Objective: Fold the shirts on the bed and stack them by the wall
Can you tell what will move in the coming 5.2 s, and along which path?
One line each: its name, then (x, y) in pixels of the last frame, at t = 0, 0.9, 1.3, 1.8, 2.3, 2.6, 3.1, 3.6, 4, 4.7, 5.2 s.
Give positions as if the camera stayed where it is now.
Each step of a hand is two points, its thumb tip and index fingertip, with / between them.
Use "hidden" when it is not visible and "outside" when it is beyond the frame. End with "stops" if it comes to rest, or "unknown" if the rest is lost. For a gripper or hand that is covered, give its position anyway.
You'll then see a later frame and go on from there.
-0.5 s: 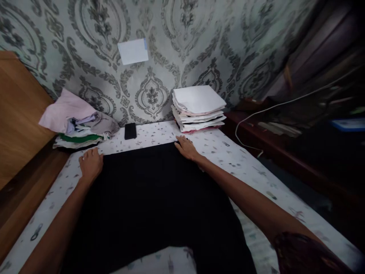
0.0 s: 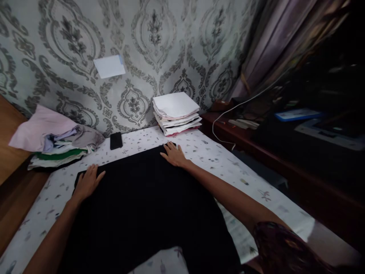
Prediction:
black t-shirt: (143, 199) (144, 197) (141, 198) (139, 203) (134, 198) (134, 205) (131, 213) (132, 193) (131, 191) (136, 188) (134, 185)
left hand: (100, 174)/(99, 166) (96, 174)/(91, 168) (97, 173)/(91, 168) (96, 176)/(89, 169) (87, 260)/(97, 231) outside/(84, 257) outside/(56, 262) (75, 209)/(73, 205) (159, 166)/(158, 165) (163, 156)/(161, 156) (171, 158)/(166, 157)
right hand: (160, 151)/(163, 144) (170, 143)/(169, 142) (171, 142)/(172, 138) (177, 152)/(174, 145) (247, 259)/(243, 258) outside (237, 244)/(241, 245) (204, 163)/(203, 168) (210, 183)/(206, 178) (208, 185)/(203, 177) (207, 187)/(203, 178)

